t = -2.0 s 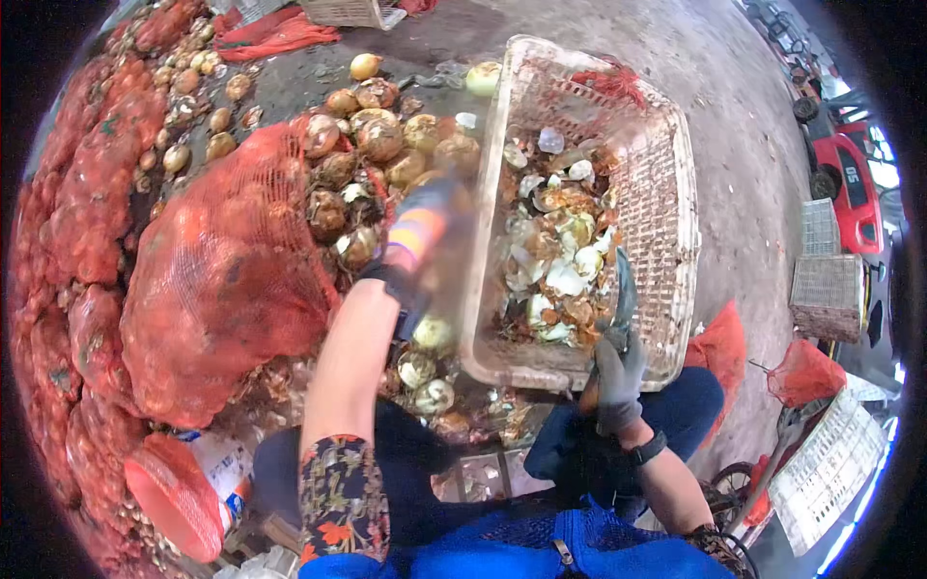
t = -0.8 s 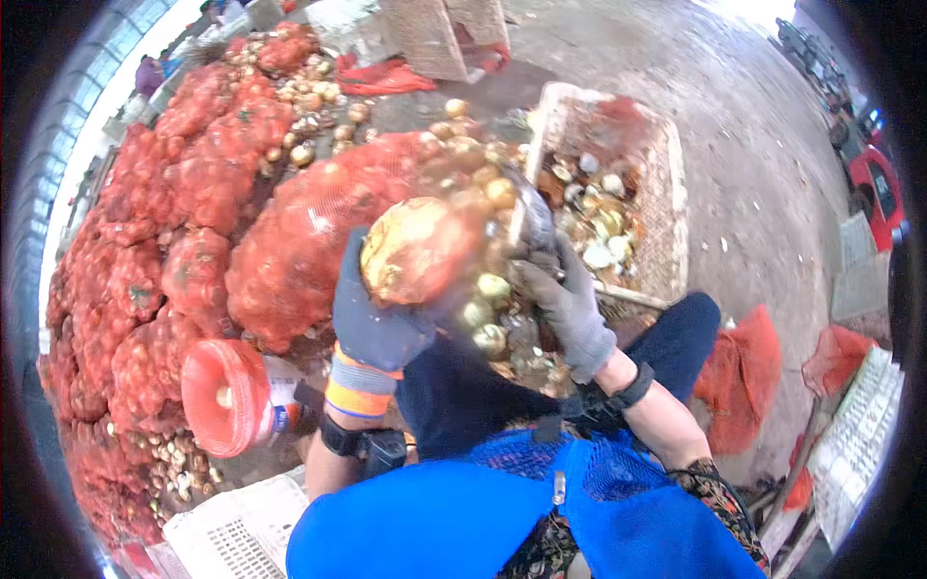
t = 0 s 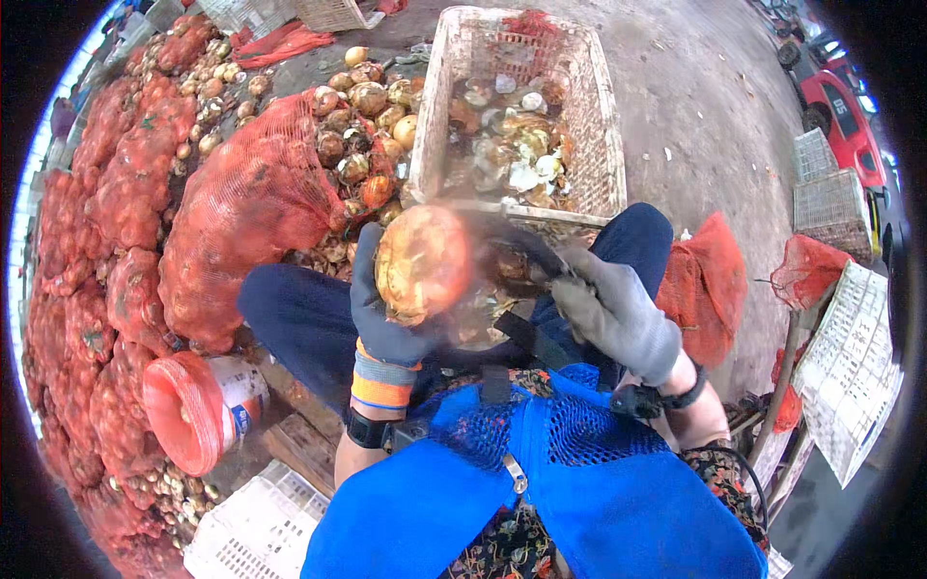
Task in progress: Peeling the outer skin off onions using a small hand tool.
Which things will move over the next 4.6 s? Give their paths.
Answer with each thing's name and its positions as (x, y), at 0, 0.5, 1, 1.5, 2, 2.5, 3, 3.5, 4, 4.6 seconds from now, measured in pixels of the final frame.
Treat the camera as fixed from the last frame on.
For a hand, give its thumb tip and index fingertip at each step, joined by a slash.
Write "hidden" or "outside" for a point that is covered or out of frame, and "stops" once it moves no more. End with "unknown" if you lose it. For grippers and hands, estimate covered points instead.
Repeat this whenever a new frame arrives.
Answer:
large yellow onion: (422, 262) (419, 265) (399, 244) (398, 184) (406, 168) (436, 179) (416, 214) (445, 210) (439, 255) (447, 256)
curved knife with wooden handle: (542, 255) (541, 276) (505, 283) (476, 273) (474, 254) (502, 253) (486, 238) (482, 224) (480, 212) (490, 249)
left hand: (358, 256)/(397, 217) (356, 240)/(406, 216) (364, 235)/(359, 191) (351, 183)/(393, 153) (342, 145)/(367, 122) (414, 163)/(429, 142) (384, 201)/(411, 173) (471, 252)/(438, 200) (443, 195)/(427, 164) (457, 275)/(411, 231)
right hand: (560, 280)/(550, 257) (562, 312)/(557, 286) (507, 302)/(524, 333) (469, 265)/(455, 302) (468, 266)/(458, 299) (496, 256)/(486, 289) (471, 258)/(482, 222) (437, 277)/(429, 214) (483, 210)/(474, 199) (475, 257)/(471, 246)

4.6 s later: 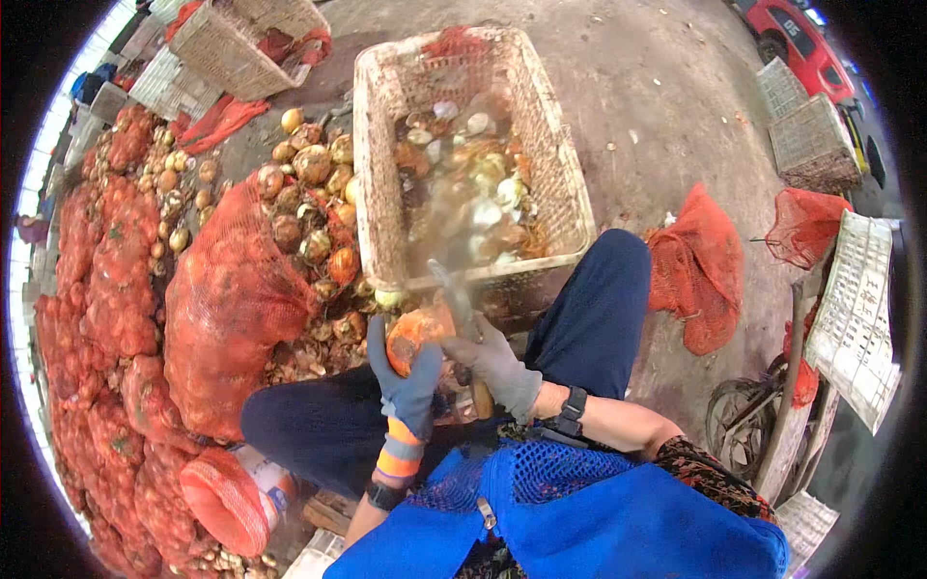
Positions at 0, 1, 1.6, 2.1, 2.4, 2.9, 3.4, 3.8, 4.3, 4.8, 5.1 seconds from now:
large yellow onion: (420, 337) (385, 309) (385, 314) (383, 311) (431, 328) (453, 304) (294, 341) (385, 345) (361, 349) (333, 322) (279, 338)
curved knife with wooden handle: (462, 318) (446, 316) (452, 315) (432, 300) (464, 249) (544, 223) (533, 198) (446, 279) (470, 368) (449, 353) (444, 373)
left hand: (434, 354)/(379, 320) (396, 306)/(349, 290) (403, 307)/(348, 296) (376, 311)/(359, 296) (414, 324)/(403, 289) (489, 315)/(416, 265) (287, 377)/(288, 299) (397, 346)/(317, 306) (342, 391)/(322, 302) (321, 364)/(279, 291) (231, 387)/(246, 301)
right hand: (447, 335)/(444, 316) (459, 339)/(451, 309) (462, 341)/(462, 318) (439, 334)/(435, 314) (460, 281)/(443, 277) (518, 241)/(490, 242) (523, 222)/(526, 192) (446, 313)/(417, 298) (488, 413)/(482, 354) (453, 402)/(458, 347) (455, 401)/(458, 360)

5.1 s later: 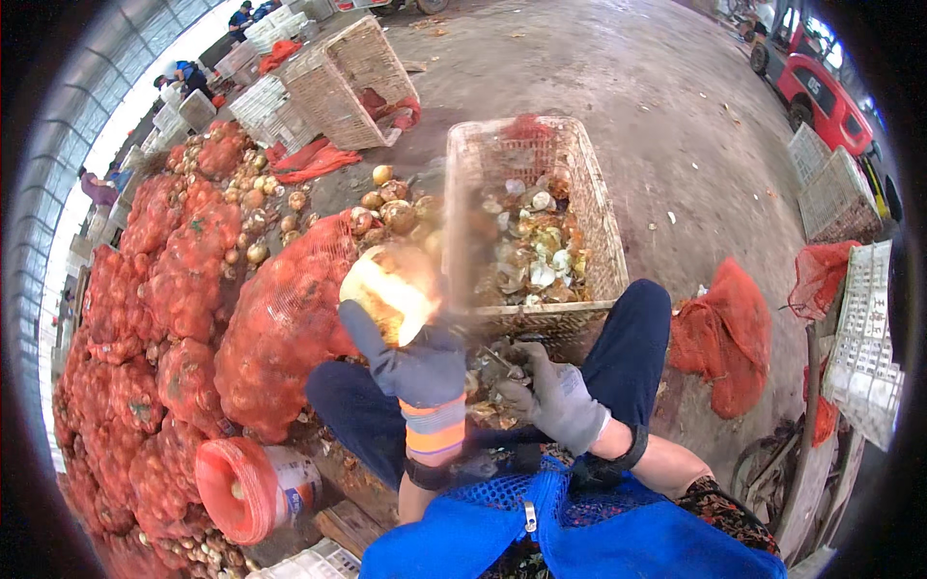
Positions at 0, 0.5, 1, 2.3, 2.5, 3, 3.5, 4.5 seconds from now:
large yellow onion: (391, 292) (483, 373) (498, 397) (504, 408) (504, 408) (471, 395) (486, 371) (457, 373)
curved knife with wooden handle: (501, 360) (512, 317) (512, 347) (523, 390) (523, 404) (531, 364) (501, 358) (554, 314)
left hand: (342, 316)/(370, 264) (431, 358)/(474, 330) (499, 401)/(483, 352) (484, 395)/(508, 371) (501, 417)/(502, 375) (420, 381)/(444, 359) (480, 378)/(487, 351) (423, 367)/(438, 332)
right hand: (507, 384)/(513, 353) (530, 340)/(529, 318) (520, 386)/(524, 342) (530, 419)/(545, 374) (535, 430)/(543, 382) (534, 392)/(556, 344) (514, 410)/(525, 335) (529, 355)/(521, 338)

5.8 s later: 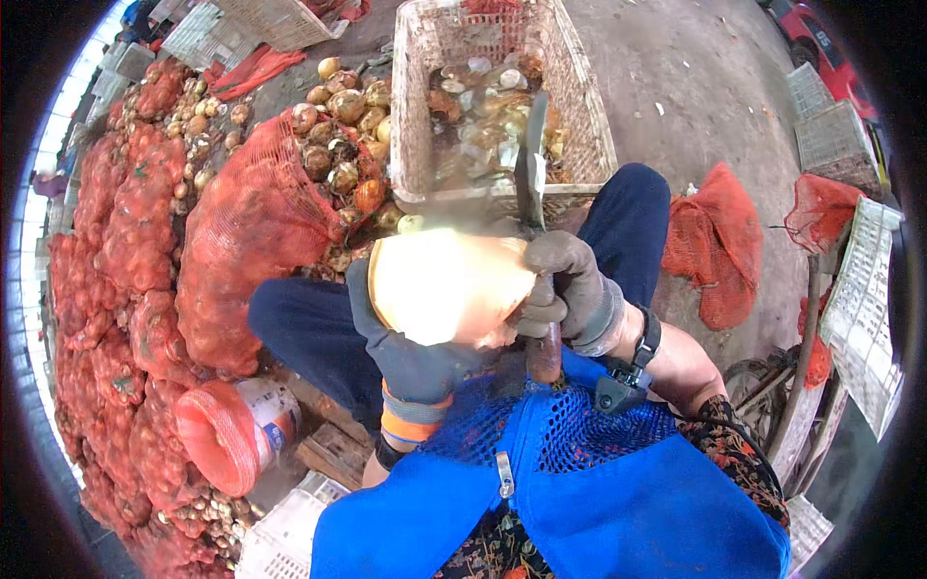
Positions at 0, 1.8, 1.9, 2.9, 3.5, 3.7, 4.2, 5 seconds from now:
large yellow onion: (432, 287) (435, 302) (436, 302) (431, 297) (393, 282) (387, 265) (422, 262) (381, 290)
curved knife with wooden handle: (533, 210) (445, 242) (446, 242) (445, 282) (533, 135) (549, 131) (478, 240) (493, 235)
left hand: (475, 302)/(367, 254) (375, 328)/(388, 244) (375, 311)/(396, 246) (360, 286)/(419, 248) (366, 291)/(336, 250) (402, 276)/(325, 242) (403, 293)/(401, 251) (421, 294)/(362, 254)
right hand: (537, 253)/(539, 290) (459, 304)/(457, 244) (459, 305)/(455, 248) (462, 331)/(491, 280) (540, 175)/(556, 136) (557, 170)/(572, 135) (470, 294)/(472, 264) (520, 294)/(499, 256)

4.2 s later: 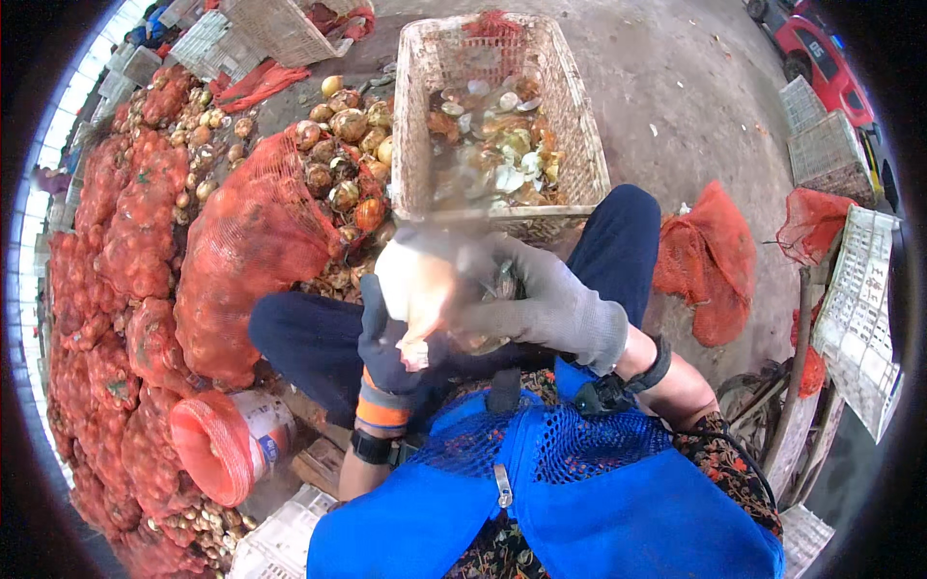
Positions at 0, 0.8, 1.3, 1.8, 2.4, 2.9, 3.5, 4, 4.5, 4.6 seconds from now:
large yellow onion: (423, 278) (382, 303) (431, 296) (430, 325) (388, 296) (415, 302) (451, 324) (424, 304) (409, 279) (417, 281)
curved knife with wooden handle: (478, 258) (492, 253) (452, 250) (463, 270) (493, 267) (446, 229) (454, 275) (474, 407) (497, 183) (475, 223)
left hand: (403, 307)/(403, 267) (421, 309)/(365, 268) (464, 321)/(397, 230) (430, 342)/(387, 262) (341, 293)/(381, 252) (356, 303)/(402, 253) (402, 314)/(440, 274) (394, 322)/(398, 275) (455, 298)/(400, 253) (444, 293)/(402, 251)
right hand: (470, 308)/(471, 280) (516, 310)/(497, 273) (464, 310)/(463, 276) (482, 328)/(462, 299) (515, 320)/(467, 266) (452, 285)/(476, 231) (457, 314)/(477, 267) (495, 405)/(502, 343) (497, 222)/(529, 180) (473, 287)/(501, 223)

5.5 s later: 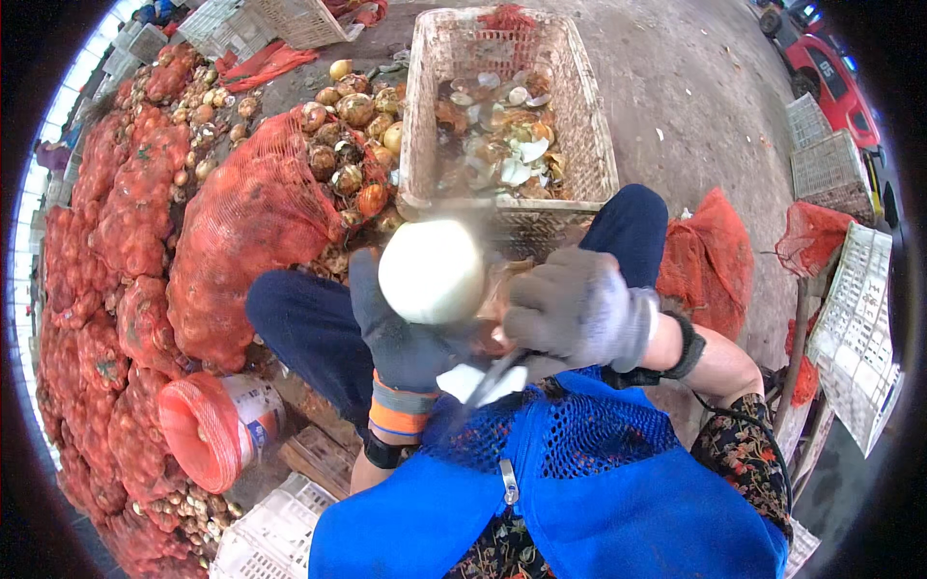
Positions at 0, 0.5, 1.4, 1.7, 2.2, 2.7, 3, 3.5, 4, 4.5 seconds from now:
large yellow onion: (432, 271) (445, 288) (439, 285) (406, 262) (411, 228) (401, 242) (452, 244) (447, 230) (424, 248) (419, 264)
curved knife with wooden handle: (500, 373) (513, 201) (494, 347) (544, 239) (483, 215) (526, 192) (533, 279) (516, 244) (466, 201) (461, 205)
left hand: (388, 278)/(414, 234) (369, 268)/(426, 237) (395, 283)/(420, 241) (407, 278)/(362, 233) (334, 219)/(395, 175) (331, 235)/(388, 184) (411, 235)/(417, 173) (456, 243)/(410, 187) (467, 275)/(373, 192) (469, 295)/(380, 207)
right hand: (509, 353)/(516, 306) (523, 252)/(530, 203) (514, 355)/(516, 300) (556, 249)/(569, 199) (478, 249)/(499, 220) (519, 211)/(511, 205) (527, 204)/(471, 239) (492, 211)/(480, 198) (469, 248)/(471, 235) (471, 257)/(461, 245)

